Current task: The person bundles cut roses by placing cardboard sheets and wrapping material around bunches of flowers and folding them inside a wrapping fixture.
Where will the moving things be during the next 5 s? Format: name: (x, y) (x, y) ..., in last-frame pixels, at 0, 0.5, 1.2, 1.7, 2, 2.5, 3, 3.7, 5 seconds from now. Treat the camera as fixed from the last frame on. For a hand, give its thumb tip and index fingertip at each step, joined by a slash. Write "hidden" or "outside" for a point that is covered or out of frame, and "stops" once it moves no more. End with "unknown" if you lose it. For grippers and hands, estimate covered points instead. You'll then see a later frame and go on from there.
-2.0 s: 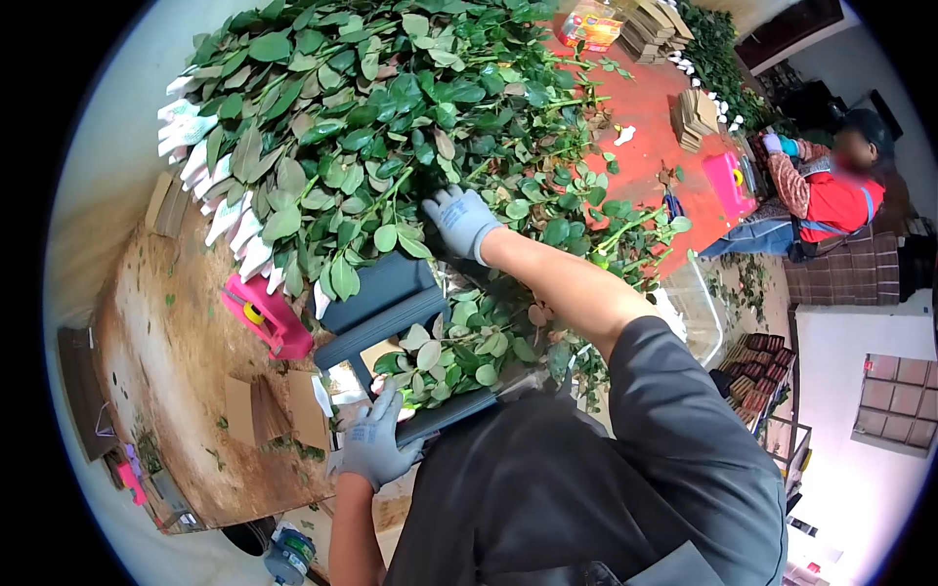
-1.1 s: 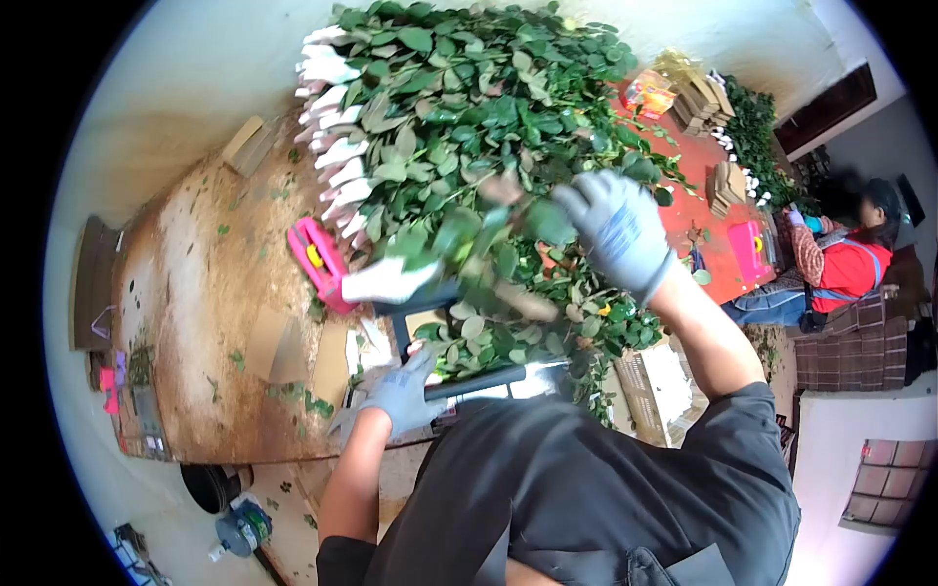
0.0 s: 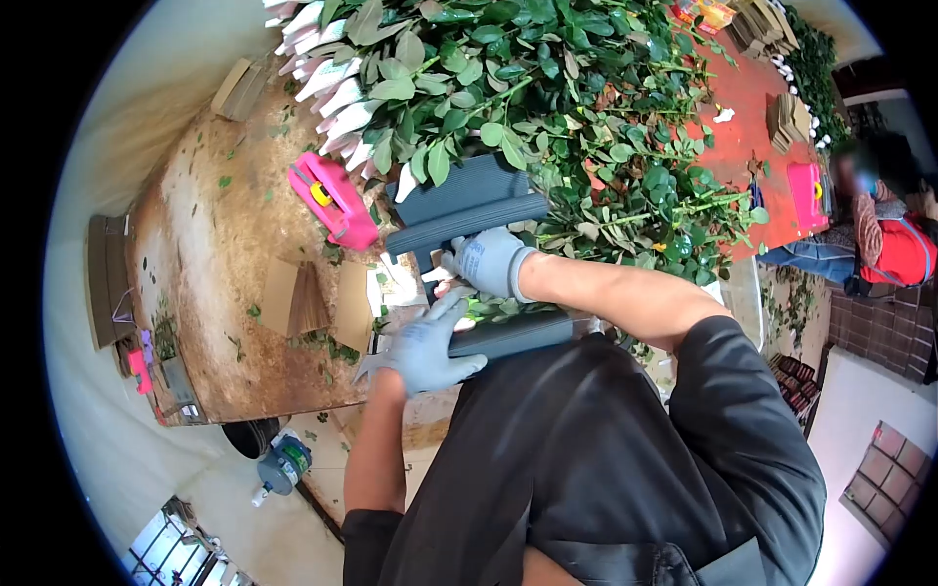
leafy pink rose stem: (506, 264) (505, 266) (503, 267) (503, 266) (507, 267) (535, 254) (535, 254) hidden hidden
leafy pink rose stem: hidden hidden hidden hidden hidden hidden (657, 116) (528, 241) (514, 252)
left hand: (474, 356)/(461, 300) (428, 278)/(422, 276) (425, 315)/(431, 291) (448, 319)/(466, 294) (447, 321)/(456, 291) (447, 320)/(460, 289) (447, 321)/(459, 287) (447, 322)/(455, 288) (362, 302)/(356, 291)
right hand: (468, 273)/(448, 256) (473, 265)/(460, 251) (474, 274)/(454, 257) (475, 277)/(456, 260) (472, 281)/(457, 266) (567, 144)/(566, 129) (665, 128)/(661, 118) (529, 259)/(528, 245) (470, 255)/(462, 245)

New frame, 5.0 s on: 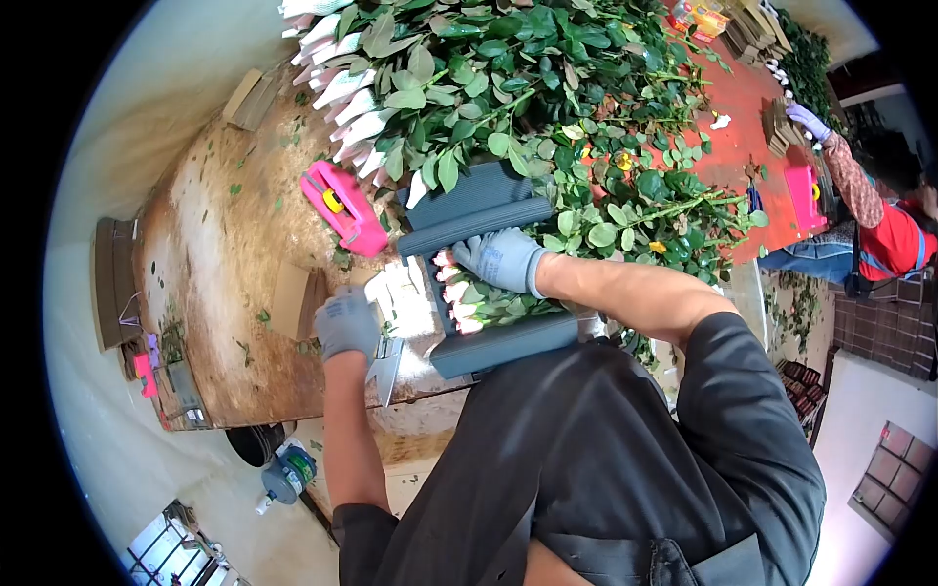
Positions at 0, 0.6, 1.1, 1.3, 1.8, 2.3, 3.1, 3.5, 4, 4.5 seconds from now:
dark corrugated wrapping sheet: (476, 229) (476, 229) (478, 229) (463, 228) (471, 342) (498, 321) (497, 318) stops
left hand: (372, 305)/(367, 295) (455, 300)/(462, 266) (422, 311)/(425, 290) (403, 302)/(404, 292) (435, 341)/(447, 324) (442, 348)/(440, 320) (417, 305)/(413, 273) (403, 305)/(406, 288) (393, 409)/(384, 396) (402, 348)/(392, 345)
right hand: (478, 259)/(470, 250) (492, 197)/(488, 176) (518, 189)/(517, 167) (511, 167)/(508, 150) (527, 246)/(506, 265) (476, 324)/(475, 295) stops

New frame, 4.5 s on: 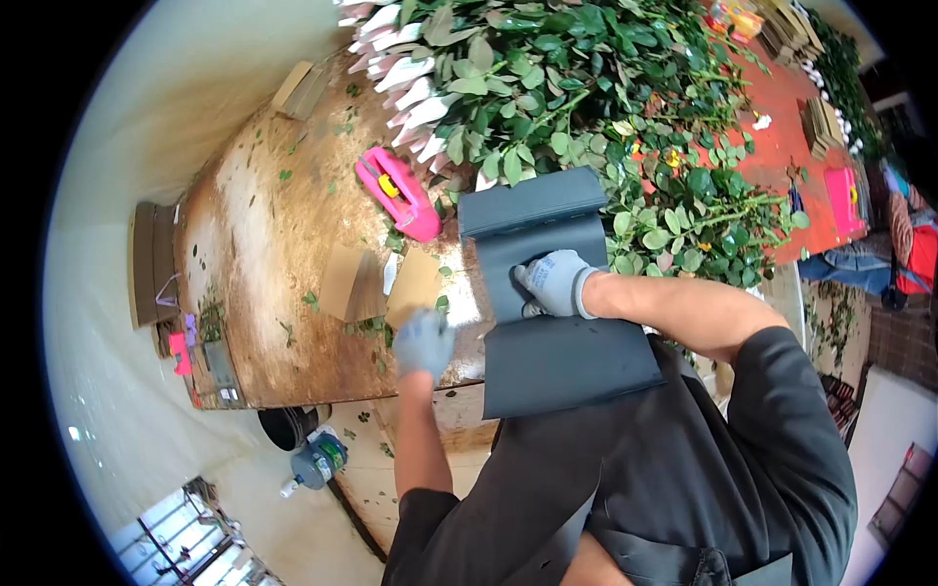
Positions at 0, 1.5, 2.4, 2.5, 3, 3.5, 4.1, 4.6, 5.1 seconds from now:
dark corrugated wrapping sheet: (551, 300) (550, 295) (550, 280) (553, 279) (554, 275) (542, 274) (544, 255) (555, 250) (548, 247)
small brown cardboard sheet: hidden (507, 272) (518, 264) (518, 264) (517, 263) (507, 264) (509, 250) (514, 257) (514, 257)
leafy pink rose stem: hidden hidden hidden hidden hidden hidden hidden (571, 112) (551, 98)
left hand: (452, 331)/(442, 328) (499, 284)/(499, 280) (543, 344)/(531, 314) (539, 341)/(529, 315) (528, 333)/(524, 323) (524, 333)/(526, 322) (531, 336)/(530, 320) stops
right hand: (531, 310)/(530, 280) (547, 307)/(540, 278) (537, 277)/(552, 274) (538, 279)/(552, 277) (532, 279)/(547, 277) (524, 280)/(513, 260) (524, 283)/(512, 264) (570, 131)/(566, 119) (569, 123)/(550, 97)

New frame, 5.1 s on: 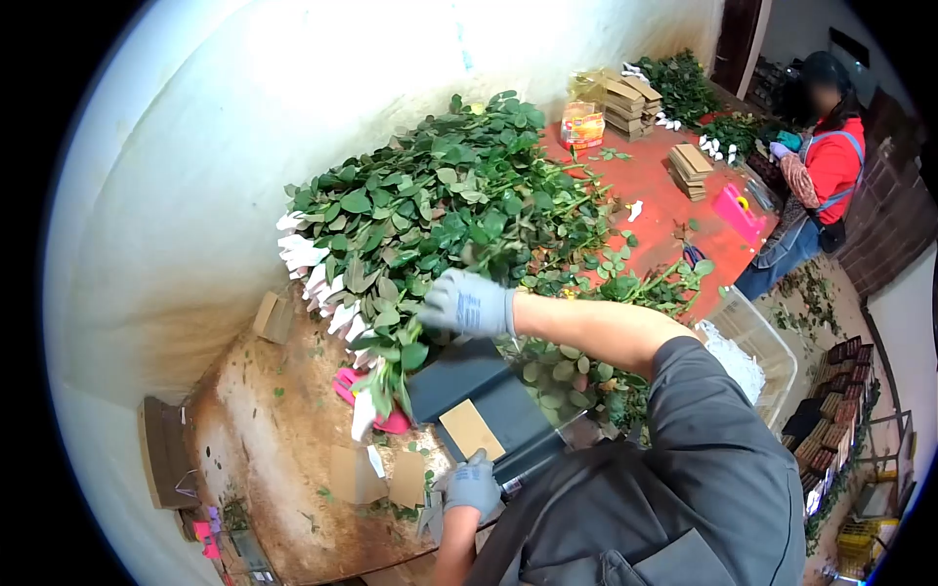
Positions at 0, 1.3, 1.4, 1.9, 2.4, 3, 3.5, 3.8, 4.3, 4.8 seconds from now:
dark corrugated wrapping sheet: (487, 410) (483, 407) (483, 407) (483, 407) (480, 403) (477, 401) (468, 397) (474, 401) stops
leafy pink rose stem: (432, 315) (518, 439) (517, 441) (517, 438) (515, 436) (518, 419) hidden hidden hidden hidden
leafy pink rose stem: hidden hidden hidden hidden hidden (430, 303) (502, 406) (519, 411) (513, 420) (511, 420)
white mesh bud sleeve: (362, 416) (477, 462) (476, 464) (451, 476) (428, 486) (428, 486) (428, 486) (428, 486) (428, 486) hidden
white mesh bud sleeve: hidden hidden hidden hidden hidden (402, 362) (432, 444) (464, 436) (461, 450) (463, 451)
left hand: (491, 480)/(488, 469) (464, 460)/(464, 454) (461, 462)/(460, 461) (419, 486)/(414, 491) (492, 477)/(489, 455) (488, 479)/(491, 462) (487, 478)/(490, 463) (487, 477)/(489, 458) (488, 478)/(489, 457) (460, 463)/(452, 455)
right hand: (448, 328)/(429, 317) (492, 451)/(483, 445) (491, 451)/(481, 445) (491, 447)/(479, 444) (490, 450)/(474, 447) (427, 311)/(429, 308) (494, 405)/(495, 399) (528, 411)/(527, 407) (480, 441)/(476, 436) (484, 442)/(471, 437)

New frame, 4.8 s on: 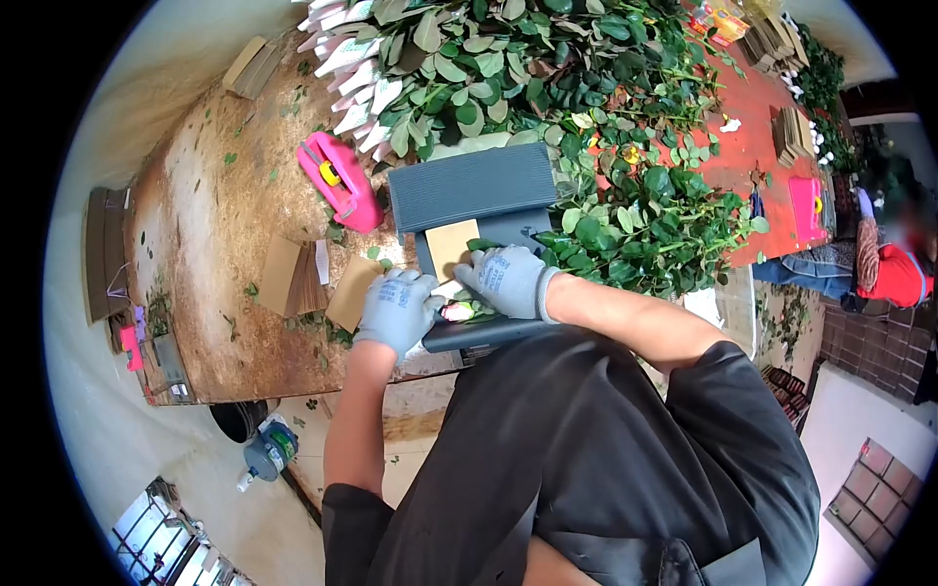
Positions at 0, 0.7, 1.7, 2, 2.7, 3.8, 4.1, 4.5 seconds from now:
dark corrugated wrapping sheet: (484, 231) (484, 231) (489, 232) (495, 282) (483, 228) (483, 218) stops
leafy pink rose stem: hidden hidden (470, 98) (499, 208) (518, 261) stops
white mesh bud sleeve: hidden hidden (377, 176) (374, 392) (436, 288) (435, 274) (408, 273) (408, 273)
left hand: (435, 305)/(429, 291) (442, 348)/(437, 310) (463, 341)/(473, 311) (469, 343)/(473, 313) (463, 342)/(468, 309) (406, 287)/(402, 288) (452, 338)/(441, 296) (468, 341)/(471, 292)
right hand: (478, 289)/(461, 275) (475, 294)/(465, 285) (472, 114)/(470, 104) (502, 252)/(507, 234) (506, 274)/(499, 253) (477, 266)/(460, 252) (471, 275)/(461, 264) (459, 276)/(463, 269)

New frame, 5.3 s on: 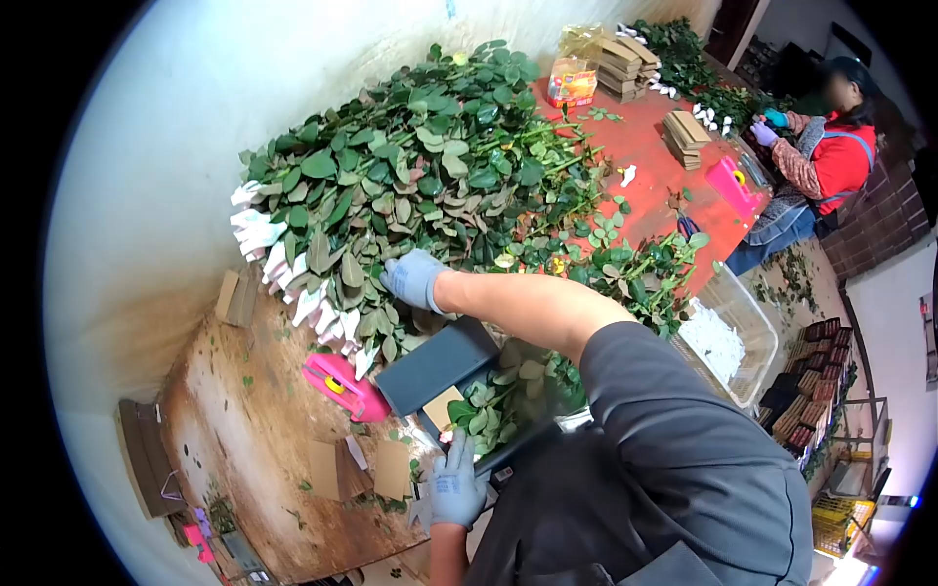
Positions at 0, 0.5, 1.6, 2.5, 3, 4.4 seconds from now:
leafy pink rose stem: (399, 278) (442, 319) (490, 386) (489, 390) stops
white mesh bud sleeve: hidden (419, 431) (434, 426) (441, 420) (432, 424) hidden
left hand: (481, 477)/(469, 441) (482, 477)/(469, 442) (476, 477)/(465, 446) (450, 445)/(429, 424) (412, 446)/(411, 442) (464, 460)/(457, 428)
right hand: (397, 284)/(397, 281) (456, 324)/(428, 310) (515, 387)/(498, 371) (465, 415)/(449, 402) (464, 408)/(448, 400) (368, 253)/(363, 248)

